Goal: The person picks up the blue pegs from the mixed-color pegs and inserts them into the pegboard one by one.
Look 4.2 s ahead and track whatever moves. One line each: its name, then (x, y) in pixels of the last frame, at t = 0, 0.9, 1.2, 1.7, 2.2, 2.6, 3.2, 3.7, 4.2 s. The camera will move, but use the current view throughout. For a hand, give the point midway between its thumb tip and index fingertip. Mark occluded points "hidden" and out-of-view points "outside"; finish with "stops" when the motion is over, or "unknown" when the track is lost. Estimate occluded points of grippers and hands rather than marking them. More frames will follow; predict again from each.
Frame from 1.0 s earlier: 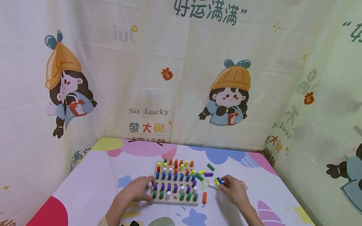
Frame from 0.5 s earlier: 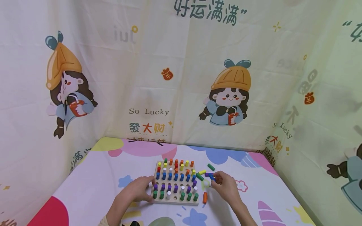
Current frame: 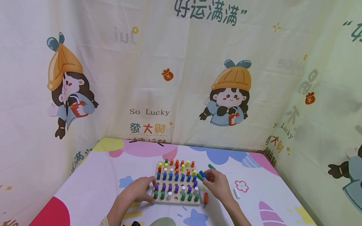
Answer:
blue peg: (203, 175) (183, 173) (178, 175) (172, 176) (166, 179) (162, 180) (160, 182) stops
right hand: (204, 180) (183, 178) (178, 180) (171, 181) (166, 182) (163, 183) (160, 183) (158, 181) (165, 181)

